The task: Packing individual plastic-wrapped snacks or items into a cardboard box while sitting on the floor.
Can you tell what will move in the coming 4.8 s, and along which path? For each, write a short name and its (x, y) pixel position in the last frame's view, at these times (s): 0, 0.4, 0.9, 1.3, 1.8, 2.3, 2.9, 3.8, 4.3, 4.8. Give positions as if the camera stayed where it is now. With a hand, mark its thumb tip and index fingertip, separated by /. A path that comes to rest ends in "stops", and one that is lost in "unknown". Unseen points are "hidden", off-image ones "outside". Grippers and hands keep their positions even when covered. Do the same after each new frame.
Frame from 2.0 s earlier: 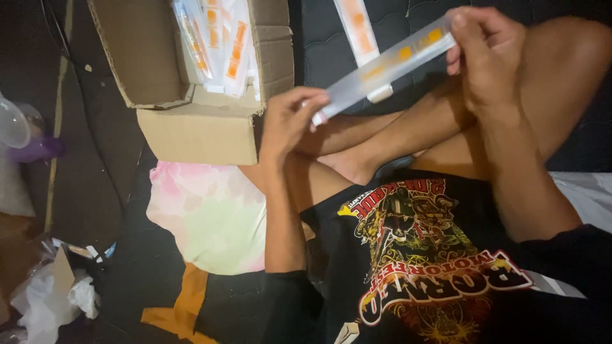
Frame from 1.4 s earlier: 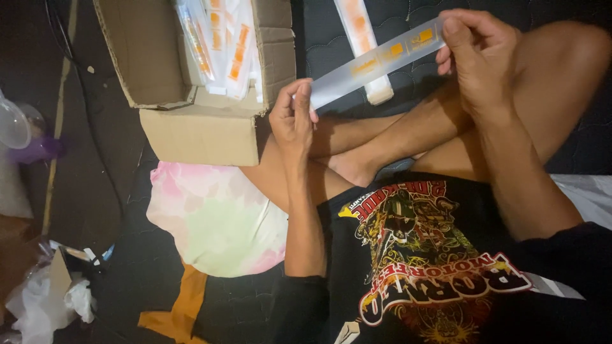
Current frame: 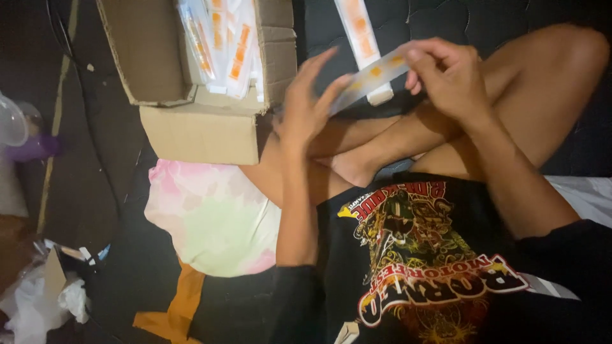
translucent plastic sleeve with orange print: (368, 78) (392, 70) (376, 70) (370, 73) (373, 65) (355, 56) (345, 94) (354, 57) (373, 61) (388, 65)
left hand: (347, 78)/(337, 51) (366, 93)/(372, 95) (326, 99)/(331, 104) (320, 94)/(332, 93) (318, 94)/(319, 77) (331, 60)/(331, 70) (319, 67)/(318, 66) (297, 92)/(300, 92) (368, 66)/(352, 19) (335, 106)/(340, 96)
right hand: (409, 51)/(399, 54) (432, 34)/(426, 36) (432, 26)/(420, 30) (432, 31)/(429, 21) (428, 43)/(440, 13) (373, 76)/(361, 54) (348, 80)/(329, 47) (409, 28)/(400, 25) (386, 63)/(372, 57) (460, 1)/(439, 13)

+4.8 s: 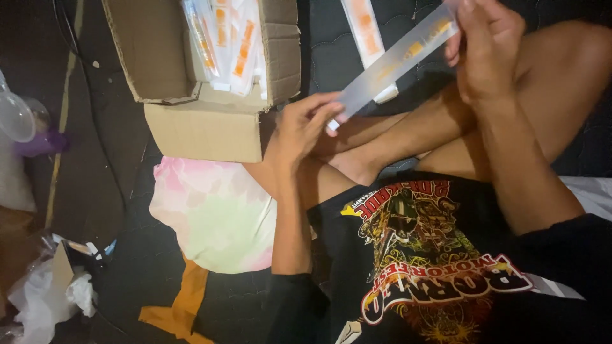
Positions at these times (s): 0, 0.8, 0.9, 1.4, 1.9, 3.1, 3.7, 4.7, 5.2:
translucent plastic sleeve with orange print: (392, 65) (404, 55) (391, 59) (375, 64) (350, 76) (366, 91) (336, 86) (374, 43) (369, 46)
left hand: (338, 106)/(343, 96) (333, 85)/(342, 76) (321, 93)/(330, 83) (308, 96)/(317, 87) (286, 77)/(267, 55) (349, 75)/(356, 90) (295, 63)/(294, 79) (350, 75)/(344, 62) (362, 44)/(347, 31)
right hand: (466, 1)/(445, 12) (352, 78)/(334, 75) (374, 59)/(355, 58) (423, 28)/(407, 27) (405, 69)/(404, 69) (367, 93)/(363, 87) (382, 120)/(379, 110) (391, 37)/(385, 33) (382, 46)/(381, 37)

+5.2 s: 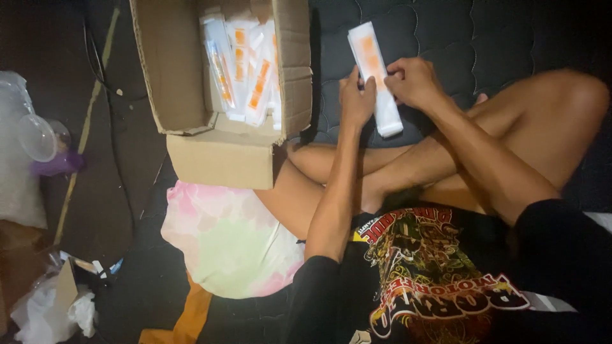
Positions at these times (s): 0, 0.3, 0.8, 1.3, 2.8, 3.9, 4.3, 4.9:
translucent plastic sleeve with orange print: hidden hidden hidden (241, 70) (368, 117) (388, 96) (388, 82) (357, 104)
left hand: (370, 78)/(355, 65) (342, 78)/(338, 61) (300, 96)/(275, 91) (253, 94)/(260, 94) (334, 132)/(337, 140) (391, 83)/(392, 97) (328, 104)/(334, 109) (338, 106)/(346, 109)
right hand: (388, 80)/(387, 72) (376, 59)/(374, 49) (290, 104)/(307, 53) (298, 93)/(304, 51) (405, 84)/(400, 85) (406, 65)/(406, 68) (459, 34)/(460, 39) (376, 104)/(365, 80)

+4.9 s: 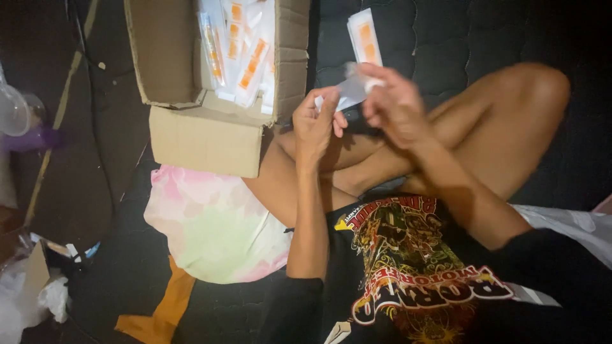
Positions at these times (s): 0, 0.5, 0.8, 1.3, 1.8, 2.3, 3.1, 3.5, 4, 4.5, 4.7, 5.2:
translucent plastic sleeve with orange print: (352, 91) (374, 86) (357, 87) (361, 84) (374, 89) (374, 68) (378, 68) (381, 68) (373, 75) (362, 77) (370, 94) (374, 82)
left hand: (334, 92)/(341, 95) (335, 98)/(339, 97) (302, 104)/(310, 107) (298, 100)/(306, 97) (304, 107)/(311, 106) (303, 93)/(311, 88) (305, 94)/(313, 86) (310, 100)/(313, 88) (304, 98)/(312, 107) (344, 85)/(326, 54) (363, 83)/(378, 80) (347, 94)/(356, 80)
right hand: (371, 91)/(360, 68) (353, 93)/(343, 82) (414, 55)/(398, 53) (419, 57)/(405, 55) (429, 63)/(416, 61) (427, 49)/(415, 52) (439, 39)/(427, 42) (432, 49)/(442, 36) (459, 27)/(427, 35) (378, 63)/(373, 61) (381, 43)/(377, 40) (376, 35)/(375, 51)

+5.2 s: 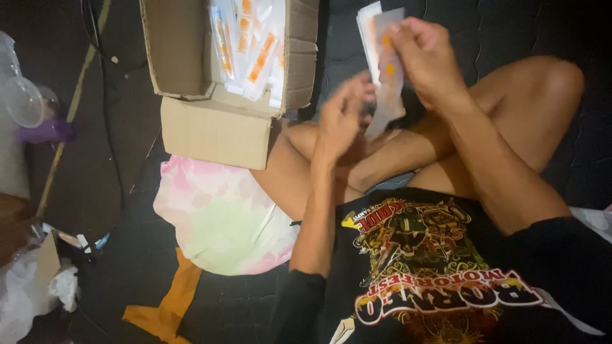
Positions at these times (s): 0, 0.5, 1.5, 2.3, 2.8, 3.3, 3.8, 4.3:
translucent plastic sleeve with orange print: (387, 76) (349, 95) (366, 73) (375, 83) (386, 78) (385, 71) (393, 71) (383, 76)
left hand: (360, 89)/(369, 74) (279, 60)/(296, 29) (317, 93)/(321, 79) (371, 76)/(383, 68) (352, 102)/(358, 100) (329, 94)/(337, 92) (336, 94)/(345, 92) (333, 105)/(339, 105)
right hand: (391, 27)/(390, 44) (372, 111)/(370, 113) (413, 47)/(423, 19) (375, 82)/(372, 69) (426, 32)/(426, 32) (434, 28)/(431, 29) (372, 73)/(359, 70) (420, 37)/(413, 46)

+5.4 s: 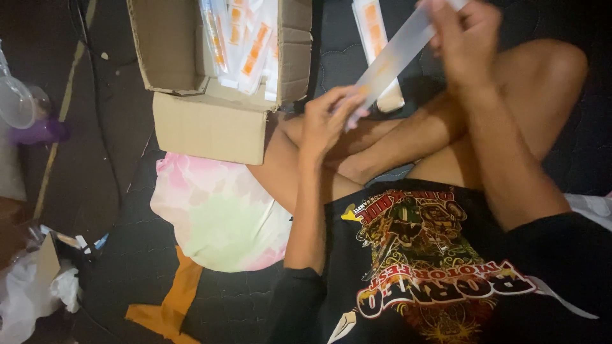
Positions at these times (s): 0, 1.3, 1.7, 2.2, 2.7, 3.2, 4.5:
translucent plastic sleeve with orange print: (398, 54) (390, 68) (388, 56) (385, 62) (384, 56) (392, 53) (361, 60)
left hand: (359, 99)/(364, 90) (385, 76)/(394, 66) (351, 91)/(355, 90) (350, 99)/(356, 98) (354, 96)/(364, 96) (356, 104)/(362, 94) (350, 69)/(353, 65)
right hand: outside/(421, 9) (396, 56)/(397, 55) (427, 26)/(425, 26) (404, 33)/(403, 56) (407, 19)/(403, 25) (413, 19)/(415, 21) (412, 91)/(388, 80)

